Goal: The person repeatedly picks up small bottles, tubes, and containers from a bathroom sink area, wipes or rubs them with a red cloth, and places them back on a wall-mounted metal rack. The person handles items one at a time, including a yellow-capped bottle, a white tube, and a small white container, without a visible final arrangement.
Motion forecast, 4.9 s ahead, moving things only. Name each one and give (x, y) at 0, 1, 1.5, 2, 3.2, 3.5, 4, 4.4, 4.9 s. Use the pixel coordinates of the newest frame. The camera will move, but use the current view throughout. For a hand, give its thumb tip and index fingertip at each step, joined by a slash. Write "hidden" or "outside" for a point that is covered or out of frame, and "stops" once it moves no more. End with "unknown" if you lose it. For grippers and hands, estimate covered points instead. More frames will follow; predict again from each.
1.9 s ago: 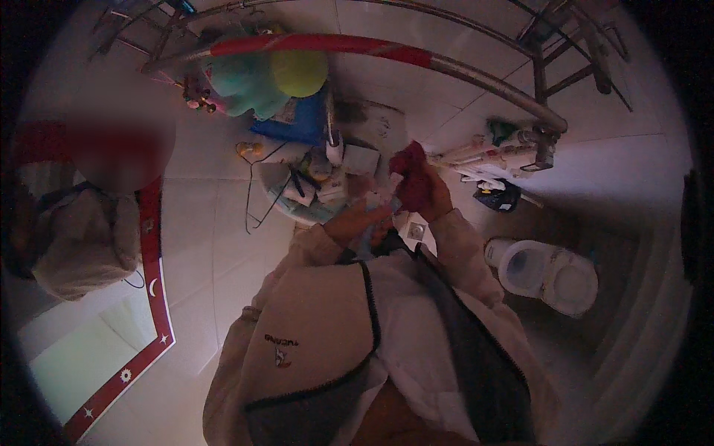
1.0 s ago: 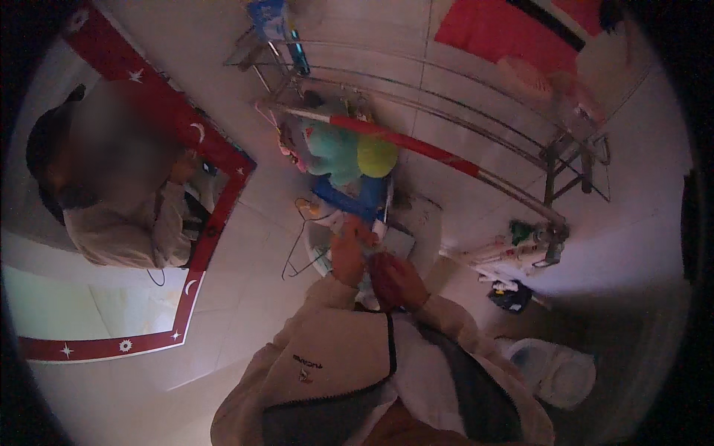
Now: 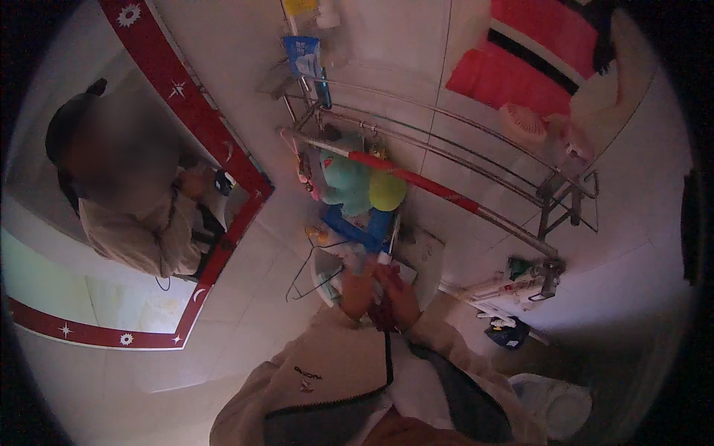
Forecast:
red cloth: (384, 299) (376, 283) (385, 303) (410, 298) (408, 300) (402, 300) (425, 307) (469, 306) (456, 328)
blue and pink toothbrush pack: (364, 268) (356, 250) (290, 122) (365, 25) (395, 55) (387, 71) (395, 70) hidden hidden
left hand: (372, 263)/(374, 267) (335, 227)/(352, 221) (319, 120)/(327, 120) (377, 40)/(350, 30) (395, 75)/(394, 54) (393, 76)/(378, 65) (394, 69)/(388, 56) unknown
right hand: (382, 283)/(377, 270) (375, 279)/(364, 264) (396, 285)/(384, 284) (424, 279)/(408, 276) (419, 285)/(403, 280) (414, 287)/(403, 285) (446, 282)/(421, 275) (493, 294)/(479, 278) (476, 317)/(463, 304)

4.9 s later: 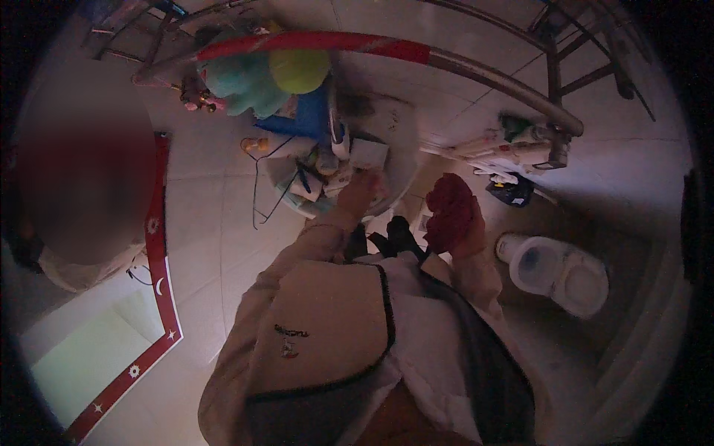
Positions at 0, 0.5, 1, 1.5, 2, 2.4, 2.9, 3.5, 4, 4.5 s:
red cloth: (450, 212) (441, 216) (398, 187) (401, 191) (401, 155) (407, 199) (424, 194) (430, 197) (447, 192) (435, 210)
small clear bottle: hidden (373, 185) (388, 209) (395, 170) (383, 161) (389, 178) hidden hidden hidden hidden
left hand: (376, 190)/(377, 179) (379, 193)/(376, 180) (402, 213)/(408, 207) (390, 191)/(386, 157) (388, 184)/(380, 145) (377, 191)/(375, 149) unknown
right hand: (471, 196)/(452, 180) (464, 196)/(441, 181) (414, 170)/(394, 169) (412, 166)/(395, 169) (396, 160)/(397, 147) (418, 154)/(393, 163) (448, 161)/(416, 166) (455, 167)/(423, 168) (476, 181)/(451, 164) (454, 200)/(435, 190)

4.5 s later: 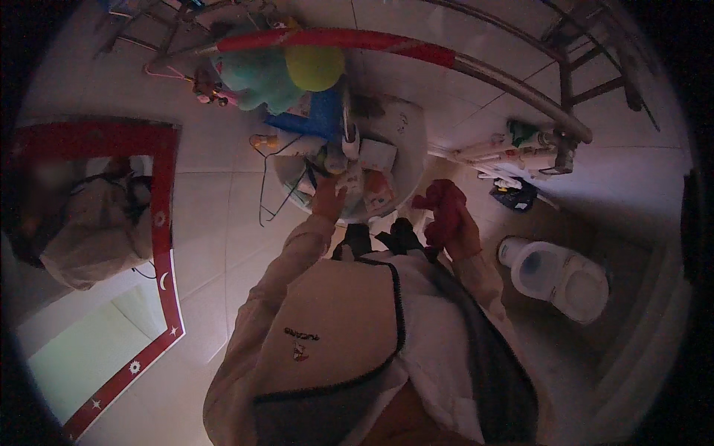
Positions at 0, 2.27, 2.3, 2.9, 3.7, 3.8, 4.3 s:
red cloth: (443, 212) (426, 174) (425, 173) (422, 173) (398, 161) (395, 167) (395, 190)
slim orange comb: hidden (395, 167) (391, 167) (402, 165) (381, 163) (378, 162) (363, 161)
left hand: (344, 188)/(339, 178) (381, 196)/(386, 184) (381, 197)/(385, 184) (389, 188)/(393, 185) (389, 179)/(383, 159) (388, 176)/(379, 155) (358, 154)/(364, 151)
right hand: (461, 202)/(443, 192) (435, 151)/(417, 139) (437, 153)/(416, 139) (408, 156)/(403, 128) (400, 170)/(390, 158) (400, 172)/(393, 161) (395, 188)/(391, 177)

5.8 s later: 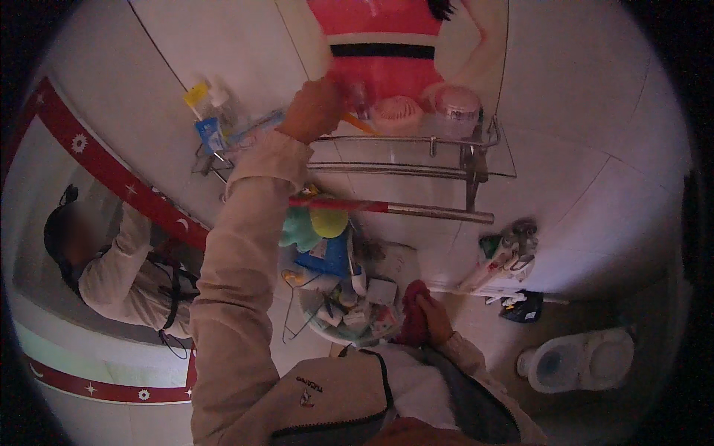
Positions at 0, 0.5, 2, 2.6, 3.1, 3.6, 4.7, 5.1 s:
red cloth: (415, 313) (443, 296) (423, 322) (387, 292) (398, 294) (335, 302) (379, 281) (400, 304)
flat white printed packet: (356, 317) (356, 317) (358, 322) (367, 307) (370, 302) hidden (351, 295) (245, 201)
left hand: (333, 114)/(329, 109) (287, 220)/(291, 210) (356, 306)/(346, 304) (361, 309)/(366, 297) (361, 306)/(366, 293) (351, 306)/(363, 295) (335, 284)/(356, 276) (239, 206)/(239, 199)
right hand: (422, 296)/(411, 299) (464, 290)/(446, 275) (434, 306)/(419, 306) (389, 282)/(390, 278) (400, 277)/(395, 274) (355, 311)/(347, 293) (383, 269)/(380, 259) (409, 288)/(400, 282)

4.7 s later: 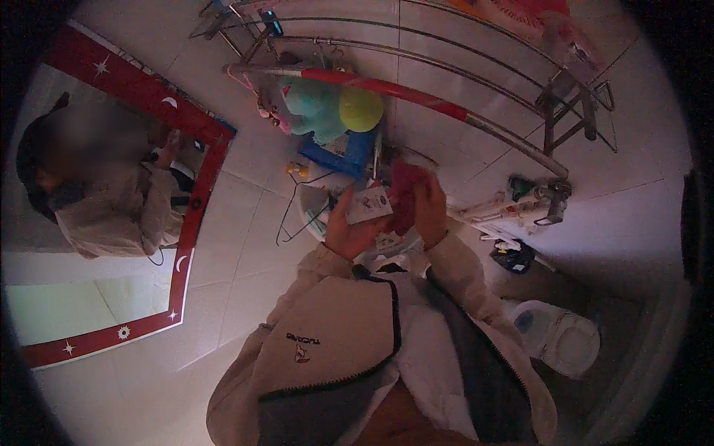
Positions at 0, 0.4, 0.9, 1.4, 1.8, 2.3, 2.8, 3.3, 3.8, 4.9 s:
red cloth: (406, 194) (420, 225) (420, 226) (430, 226) (434, 236) (435, 245) (437, 243) (431, 231) (364, 206) (405, 198)
flat white printed packet: (369, 204) (260, 69) outside hidden hidden hidden hidden hidden hidden hidden
small jar with pale yellow lid: (356, 201) (356, 201) (356, 201) (356, 201) (356, 201) (355, 199) (355, 198) (357, 216) hidden hidden
left hand: (354, 189)/(379, 183) (251, 77)/(251, 69) outside (242, 26)/(237, 14) (351, 212)/(350, 202) (371, 210)/(364, 197) (360, 208)/(355, 200) (364, 224)/(358, 211) (382, 222)/(372, 196) (379, 201)/(395, 189)
right hand: (414, 181)/(411, 170) (434, 210)/(423, 199) (433, 213)/(422, 202) (456, 212)/(438, 198) (459, 223)/(443, 207) (457, 235)/(443, 223) (459, 230)/(442, 217) (444, 224)/(432, 209) (385, 213)/(383, 196) (401, 211)/(397, 194)

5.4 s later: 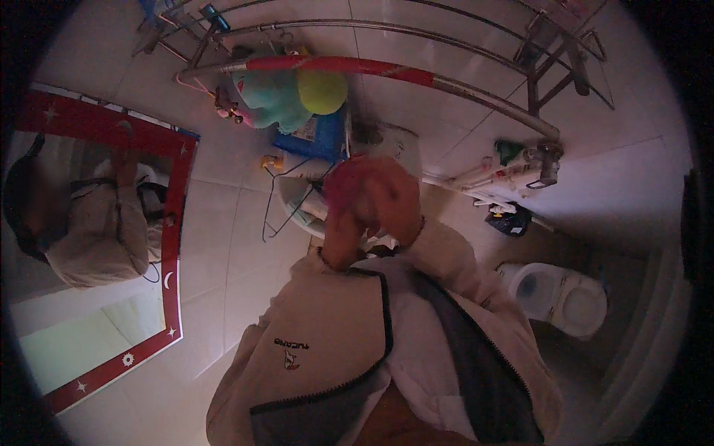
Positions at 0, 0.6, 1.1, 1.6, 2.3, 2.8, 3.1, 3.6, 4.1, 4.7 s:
red cloth: (355, 184) (375, 155) (383, 173) (357, 190) (384, 209) (381, 147) (399, 205) (394, 205) (407, 212) (427, 209)
small jar with pale yellow lid: hidden (371, 192) (367, 198) (369, 213) (361, 183) (388, 193) (390, 188) (319, 116) outside hidden
left hand: (348, 197)/(357, 177) (372, 208)/(363, 171) (378, 204)/(365, 172) (385, 218)/(366, 171) (382, 210)/(359, 163) (394, 216)/(380, 167) (395, 216)/(386, 165) (333, 147)/(289, 83) outside outside
right hand: (366, 185)/(358, 167) (389, 166)/(370, 158) (385, 187)/(384, 168) (388, 186)/(372, 169) (401, 168)/(368, 166) (407, 161)/(372, 162) (416, 162)/(378, 165) (428, 164)/(380, 171) (432, 182)/(398, 181) (460, 178)/(429, 175)

